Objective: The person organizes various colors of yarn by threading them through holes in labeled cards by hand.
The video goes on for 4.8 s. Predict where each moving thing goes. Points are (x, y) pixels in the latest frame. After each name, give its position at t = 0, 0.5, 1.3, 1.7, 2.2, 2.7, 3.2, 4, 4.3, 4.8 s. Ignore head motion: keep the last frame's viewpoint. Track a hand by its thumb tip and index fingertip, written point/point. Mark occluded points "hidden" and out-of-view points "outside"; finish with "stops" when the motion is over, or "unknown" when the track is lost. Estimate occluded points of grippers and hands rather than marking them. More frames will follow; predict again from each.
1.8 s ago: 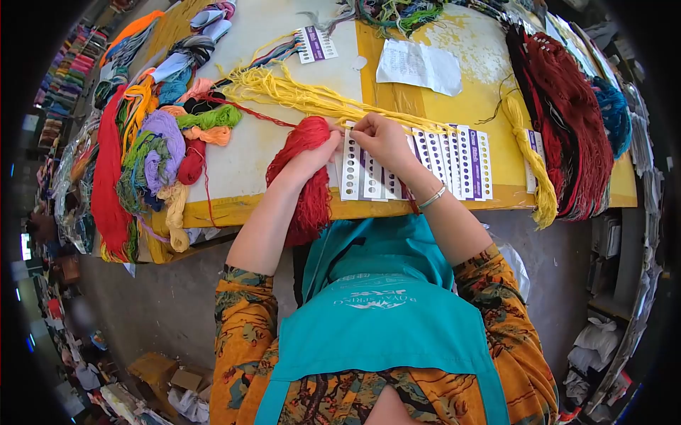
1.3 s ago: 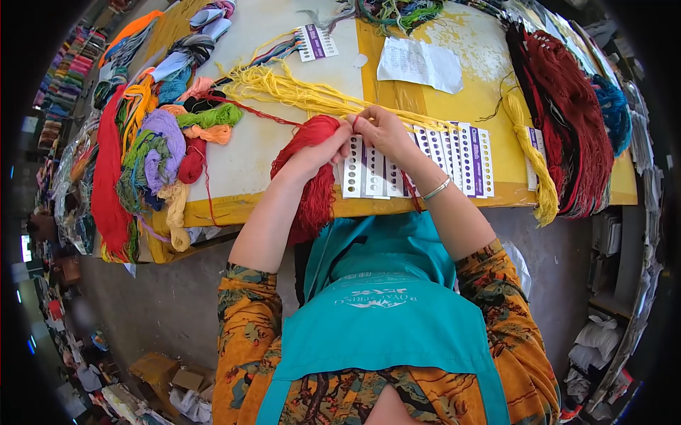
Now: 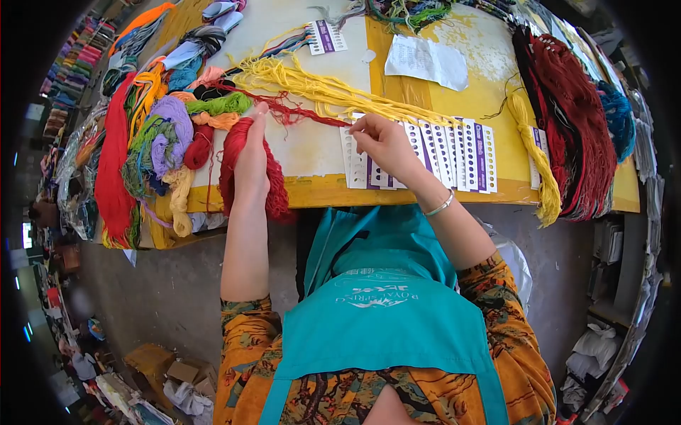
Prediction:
red yarn bundle: (255, 165) (295, 184) (298, 182) (299, 180) (255, 228) (280, 219) (327, 162) (337, 154) stops
white and purple thread card: (384, 168) (384, 168) (384, 168) (384, 168) (384, 168) (384, 168) (384, 168) (393, 151) stops
left hand: (259, 114)/(263, 105) (285, 141)/(317, 125) (334, 159)/(338, 138) (338, 163)/(347, 149) (190, 205)/(192, 209) (242, 191)/(269, 149) (371, 130)/(368, 138) (375, 118)/(378, 116) (375, 120)/(375, 123) (384, 121)/(384, 130)
right hand: (356, 135)/(355, 135) (337, 159)/(335, 158) (352, 158)/(352, 161) (358, 165)/(357, 165) (521, 205)/(522, 217) (486, 171)/(487, 159) (379, 139)/(379, 138) (390, 122)/(392, 122) (388, 121)/(390, 122) (385, 108)/(387, 118)

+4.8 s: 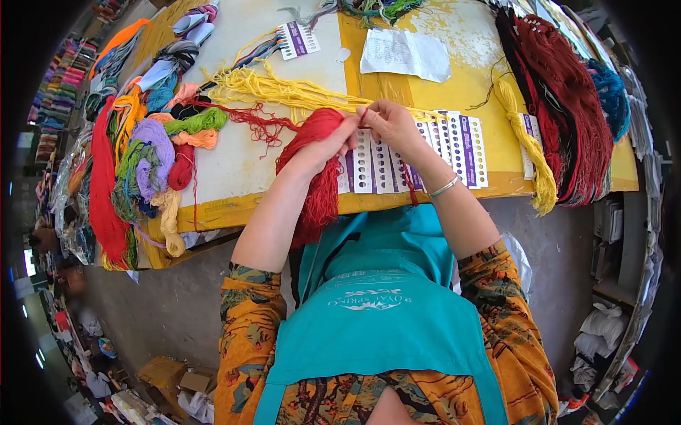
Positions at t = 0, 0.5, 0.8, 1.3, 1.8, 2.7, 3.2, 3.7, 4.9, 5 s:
red yarn bundle: (316, 165) (250, 183) (223, 174) (295, 191) (291, 190) (257, 227) (233, 245) (315, 173) (335, 160) (333, 159)
left hand: (360, 124)/(362, 133) (231, 96)/(223, 108) (200, 102)/(205, 104) (300, 146)/(326, 128) (319, 159)/(331, 144) (203, 195)/(201, 205) (179, 234)/(186, 208) (364, 146)/(366, 146) (377, 126)/(377, 127) (373, 124)/(373, 129)
right hand: (360, 111)/(365, 120) (364, 123)/(370, 122) (367, 122)/(369, 122) (329, 162)/(327, 163) (352, 162)/(347, 163) (461, 185)/(459, 188) (558, 205)/(558, 199) (372, 161)/(362, 134) (382, 121)/(384, 123) (381, 122)/(384, 123)

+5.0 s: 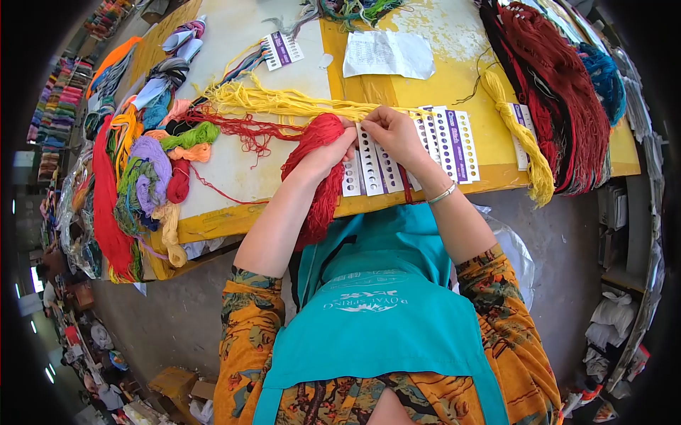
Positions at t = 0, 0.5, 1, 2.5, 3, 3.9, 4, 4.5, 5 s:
red yarn bundle: (319, 165) (320, 172) (272, 191) (285, 196) (292, 197) (229, 253) (232, 246) (309, 177) (327, 169)
left hand: (356, 128)/(357, 132) (359, 131)/(362, 142) (265, 105)/(251, 122) (312, 174)/(321, 150) (305, 180)/(320, 159) (161, 244)/(165, 252) (180, 229)/(188, 217) (354, 146)/(351, 152) (358, 130)/(368, 131)
right hand: (364, 124)/(368, 125) (357, 117)/(366, 124) (367, 123)/(369, 123) (337, 164)/(337, 168) (346, 159)/(345, 161) (578, 212)/(577, 207) (547, 192)/(545, 183) (364, 165)/(355, 141) (384, 126)/(386, 126)

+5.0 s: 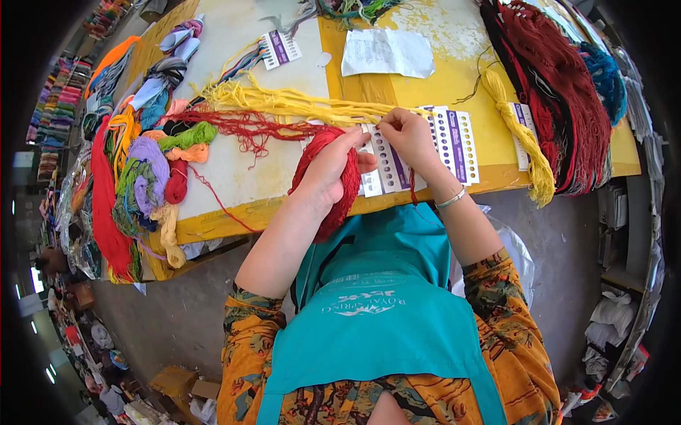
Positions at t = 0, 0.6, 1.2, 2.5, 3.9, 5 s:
red yarn bundle: (325, 170) (335, 165) (331, 171) (261, 201) (292, 193) (292, 192)
left hand: (357, 130)/(366, 131) (375, 127)/(378, 126) (373, 124)/(376, 143) (246, 141)/(280, 121) (315, 163)/(335, 150) (325, 166)/(333, 146)
right hand: (383, 125)/(385, 126) (383, 124)/(385, 124) (373, 118)/(378, 122) (373, 129)/(372, 124) (345, 167)/(347, 169) (343, 169)/(346, 172)

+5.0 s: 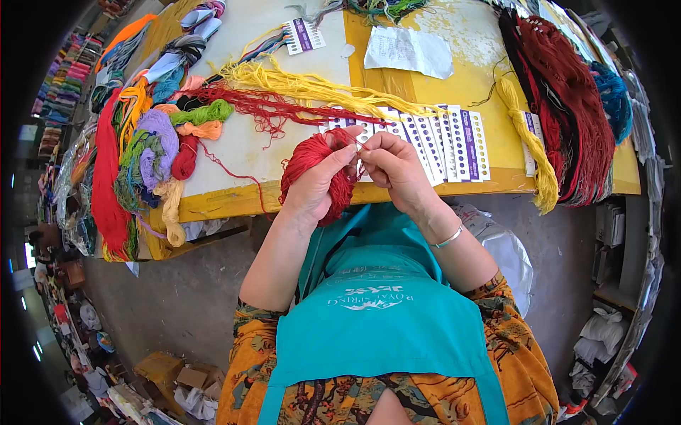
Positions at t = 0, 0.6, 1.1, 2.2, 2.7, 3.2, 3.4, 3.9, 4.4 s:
red yarn bundle: (314, 170) (310, 175) (254, 231) (361, 214) (366, 223) (380, 238) (387, 245) (389, 241) (376, 234)
left hand: (351, 147)/(358, 130) (341, 170)/(351, 173) (177, 212)/(180, 223) (402, 205)/(394, 209) (393, 197)/(384, 204) (414, 215)/(403, 219) (423, 223)/(413, 231) (419, 216)/(412, 222) (407, 209)/(403, 214)
right hand: (367, 152)/(370, 155) (376, 168)/(375, 176) (543, 202)/(543, 218) (424, 220)/(423, 191) (489, 255)/(487, 247) (538, 310)/(539, 305) (550, 313)/(549, 309) (547, 309)/(544, 306) (545, 298)/(544, 297)

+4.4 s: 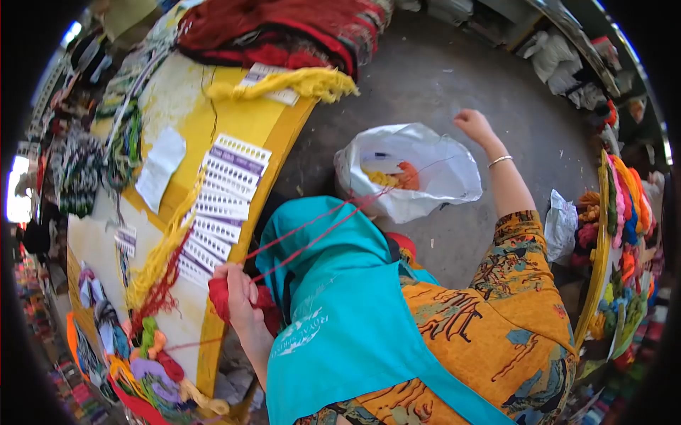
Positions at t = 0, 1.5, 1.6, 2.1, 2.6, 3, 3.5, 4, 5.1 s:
red yarn bundle: (236, 300) (232, 330) (232, 331) (233, 337) (233, 340) (233, 338) (230, 340) (230, 340) (223, 352)
left hand: (231, 265)/(234, 270) (196, 317)/(201, 317) (197, 320)/(202, 321) (203, 328)/(206, 328) (207, 334)/(212, 336) (210, 334)/(214, 337) (207, 334)/(212, 338) (202, 340)/(208, 342) (197, 347)/(203, 353)
right hand: (454, 120)/(456, 119) (329, 189)/(327, 189) (328, 188)/(324, 187) (321, 206)/(321, 204) (318, 203)/(317, 202) (321, 186)/(319, 186) (317, 179)/(317, 181) (338, 168)/(338, 168) (349, 165)/(343, 163)

